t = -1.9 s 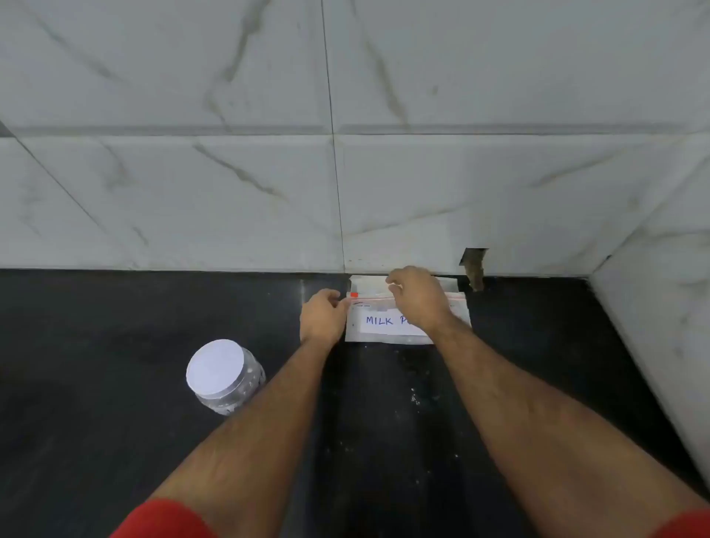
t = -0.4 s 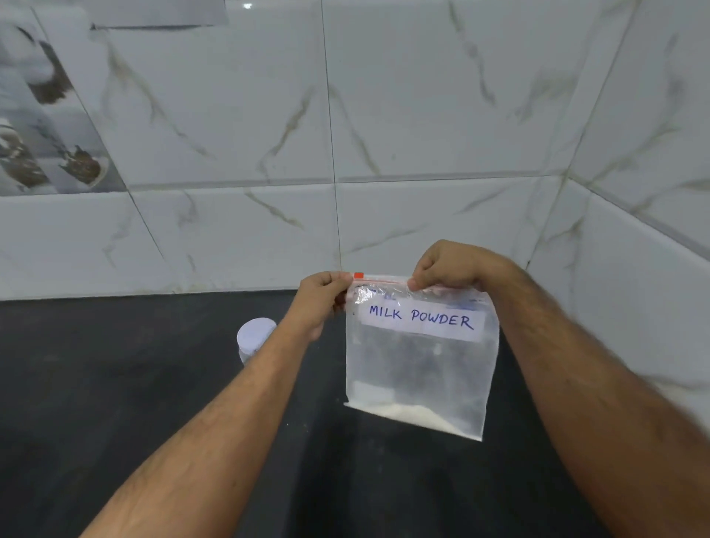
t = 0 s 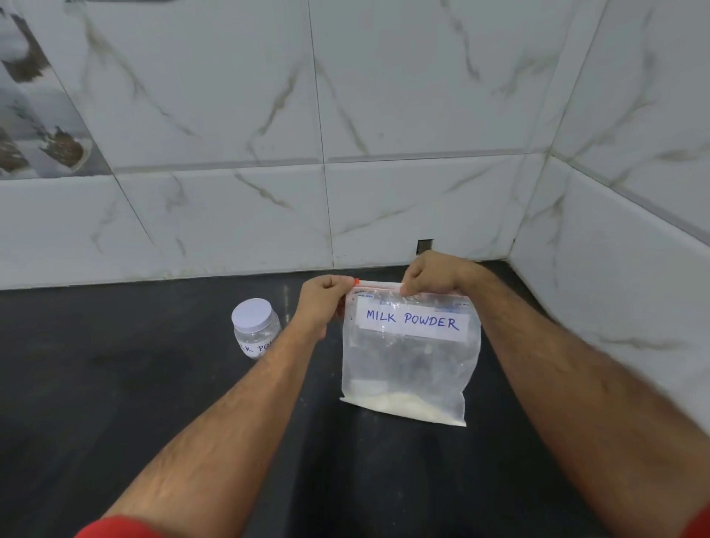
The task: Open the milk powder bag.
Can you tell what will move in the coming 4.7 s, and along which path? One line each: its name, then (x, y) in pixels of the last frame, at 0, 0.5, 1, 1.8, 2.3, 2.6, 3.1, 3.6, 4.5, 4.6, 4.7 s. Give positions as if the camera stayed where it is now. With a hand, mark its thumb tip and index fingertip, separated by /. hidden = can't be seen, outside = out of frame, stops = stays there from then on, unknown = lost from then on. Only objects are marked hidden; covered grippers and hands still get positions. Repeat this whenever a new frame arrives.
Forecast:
clear zip bag labelled milk powder: (407, 352) (406, 353) (404, 354) (407, 350) (407, 346) (398, 340) (390, 306) (396, 311) (389, 325) (392, 317) (400, 307)
left hand: (352, 283)/(357, 288) (351, 279)/(356, 284) (344, 281)/(350, 287) (347, 273)/(352, 287) (344, 272)/(349, 285) (333, 271)/(337, 285) (324, 251)/(326, 263) (363, 251)/(368, 289) (373, 280)/(365, 293) (360, 277)/(357, 296) (348, 271)/(344, 290)
right hand: (400, 296)/(401, 295) (356, 280)/(362, 287) (361, 283)/(361, 289) (406, 280)/(402, 286) (435, 283)/(433, 291) (452, 284)/(452, 292) (458, 272)/(460, 279) (444, 281)/(438, 287) (410, 288)/(410, 288) (431, 272)/(426, 273) (444, 255)/(440, 257)

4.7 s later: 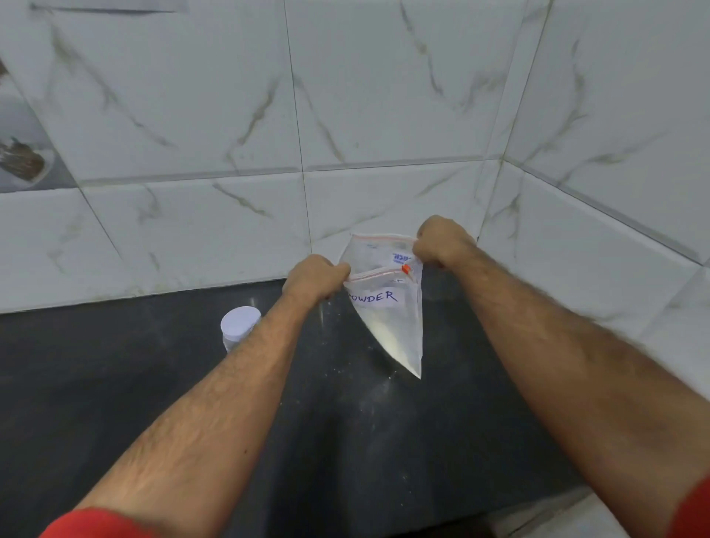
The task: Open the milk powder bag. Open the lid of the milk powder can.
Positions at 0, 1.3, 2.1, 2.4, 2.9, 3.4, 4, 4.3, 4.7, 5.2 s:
clear zip bag labelled milk powder: (388, 303) (402, 293) (399, 287) stops
small clear labelled jar: (233, 343) (233, 343) (233, 343) (233, 343) (233, 343) (247, 344) (259, 314) (246, 308) (249, 308) (258, 310)
round white jar lid: (240, 322) (240, 322) (240, 322) (240, 322) (240, 322) (243, 322) (254, 280) (250, 270) (258, 268) (260, 275)
left hand: (341, 271)/(338, 289) (384, 260)/(379, 271) (370, 245)/(362, 260) (304, 260)/(298, 265) (212, 353)/(204, 341) (233, 350)/(230, 332) (230, 266)/(232, 290) (260, 253)/(267, 263) (266, 257)/(270, 264) (274, 255)/(271, 278)
right hand: (427, 251)/(424, 253) (435, 261)/(431, 264) (398, 217)/(408, 208) (324, 241)/(330, 232) (267, 360)/(280, 324) (263, 363)/(266, 325) (244, 331)/(271, 299) (240, 319)/(253, 294) (236, 319)/(258, 295) (235, 321)/(271, 290)

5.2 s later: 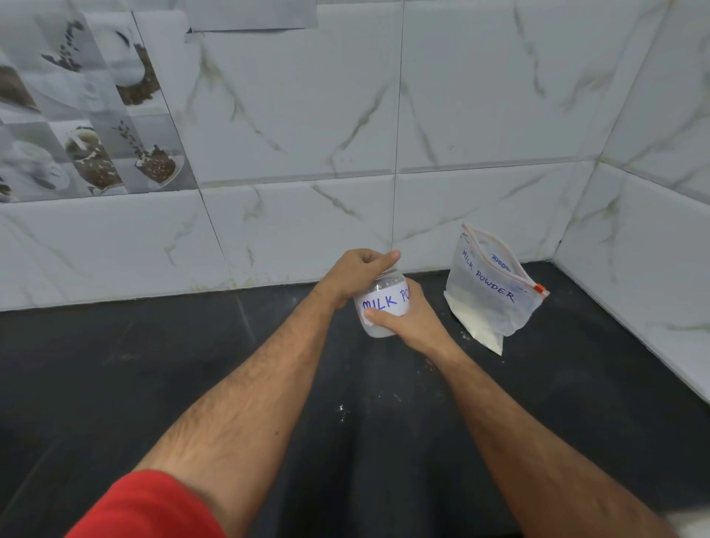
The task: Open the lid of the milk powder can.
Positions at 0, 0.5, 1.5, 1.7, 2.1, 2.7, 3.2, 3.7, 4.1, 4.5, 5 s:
small clear labelled jar: (383, 304) (387, 313) (406, 321) (397, 326) (401, 323) (399, 331) (408, 329) (391, 344) (383, 355) (368, 352) (364, 349)
round white jar lid: (383, 271) (383, 277) (397, 283) (391, 285) (394, 286) (395, 291) (343, 322) (324, 372) (321, 373) stops
left hand: (399, 252)/(389, 274) (400, 258)/(382, 255) (390, 285)/(377, 269) (401, 286)/(382, 260) (403, 276)/(397, 288) (415, 302)/(400, 282) (336, 287)/(350, 313) (311, 368)/(306, 360) (308, 362)/(298, 353) (332, 366)/(340, 345) (340, 361)/(342, 338)
right hand: (362, 314)/(385, 286) (375, 324)/(394, 293) (390, 333)/(416, 297) (381, 340)/(407, 299) (384, 338)/(412, 296) (383, 349)/(407, 301) (394, 350)/(419, 311) (381, 369)/(404, 333) (373, 382)/(396, 348) (357, 380)/(381, 346) (370, 380)/(384, 335)

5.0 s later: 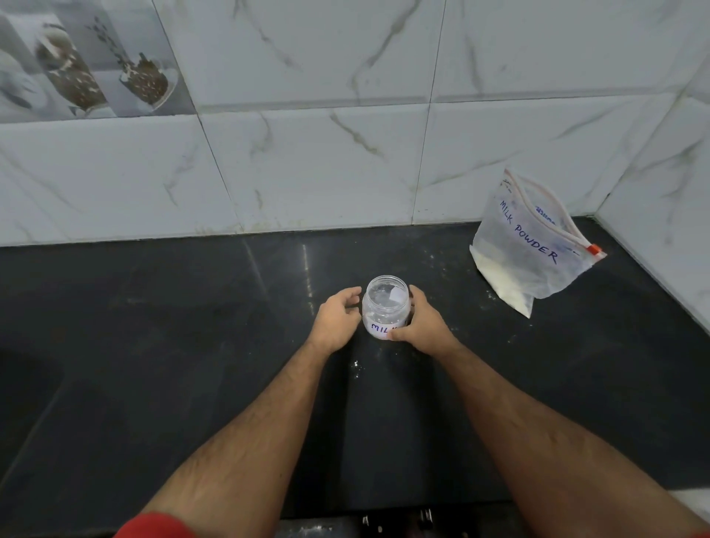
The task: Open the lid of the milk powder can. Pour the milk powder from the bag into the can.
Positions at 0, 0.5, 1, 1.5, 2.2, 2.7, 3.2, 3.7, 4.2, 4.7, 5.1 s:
clear zip bag labelled milk powder: (529, 244) (529, 244) (543, 246) (544, 249) (543, 248) (530, 257) (528, 279) (523, 265) (527, 262) (527, 224) (501, 218)
small clear labelled jar: (386, 308) (421, 304) stops
left hand: (357, 317)/(359, 293) (430, 236)/(433, 223) (526, 204)/(514, 208) (522, 216)/(522, 220) (492, 204)/(489, 206) (497, 206)/(474, 198) (543, 258)/(494, 171) (508, 227)/(477, 193) (523, 209)/(507, 219) (519, 167)/(518, 170) (492, 148)/(490, 152)
right hand: (388, 339)/(405, 291) (507, 216)/(505, 207) (560, 198)/(568, 198) (568, 210)/(566, 215) (569, 186)/(554, 193) (580, 198)/(558, 204) (567, 208)/(557, 215) (559, 194)/(563, 204) (600, 177)/(596, 189) (553, 256)/(541, 262) (517, 231)/(497, 227)

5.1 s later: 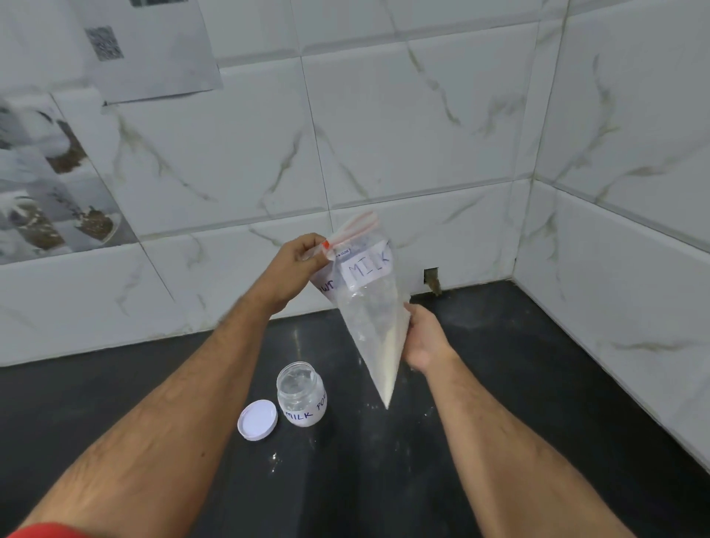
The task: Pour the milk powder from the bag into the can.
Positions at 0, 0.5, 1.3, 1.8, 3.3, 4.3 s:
clear zip bag labelled milk powder: (368, 302) (366, 293) (355, 307) (360, 304) (350, 283) (324, 317)
left hand: (333, 252)/(332, 256) (305, 294)/(309, 277) (299, 295)/(306, 285) (297, 303)/(304, 286) (329, 258)/(304, 279) (285, 355)/(264, 366)
right hand: (396, 310)/(380, 308) (409, 264)/(403, 256) (396, 269)/(404, 267) (398, 266)/(402, 272) (415, 308)/(382, 301) (375, 282)/(369, 282)

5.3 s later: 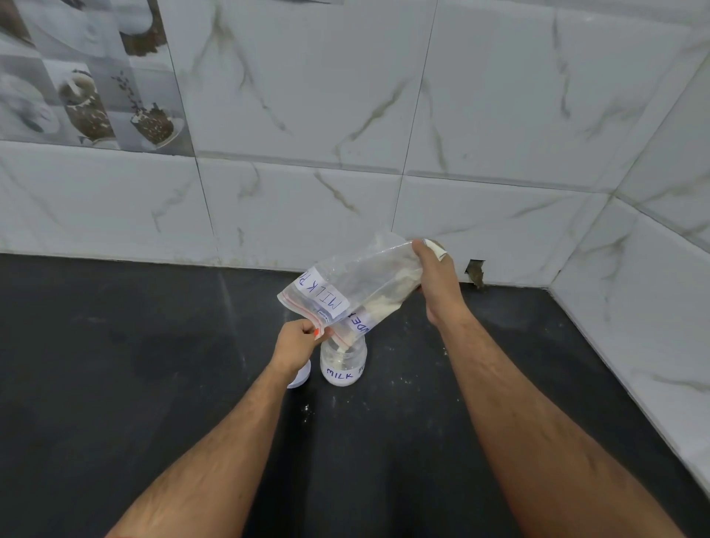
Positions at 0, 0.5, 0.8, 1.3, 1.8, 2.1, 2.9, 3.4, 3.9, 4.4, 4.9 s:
clear zip bag labelled milk powder: (362, 286) (360, 289) (360, 289) (357, 290) (348, 290) (338, 290) (345, 284) (355, 282) (350, 281) stops
left hand: (331, 332)/(314, 348) (329, 336)/(326, 343) (329, 338)/(324, 346) (330, 337)/(321, 348) (334, 338)/(329, 343) (333, 337)/(332, 337) (332, 333)/(332, 330) (339, 329)/(331, 337) (339, 326)/(337, 327) (335, 330)/(333, 327) (337, 314)/(329, 325)
right hand: (414, 244)/(405, 247) (428, 226)/(418, 238) (460, 232)/(424, 239) (444, 230)/(407, 241) (403, 239)/(380, 240) (385, 238)/(362, 246) (404, 258)/(371, 266) (355, 312)/(347, 291) (356, 296)/(350, 286) (402, 265)/(362, 274) (385, 281)/(398, 251)

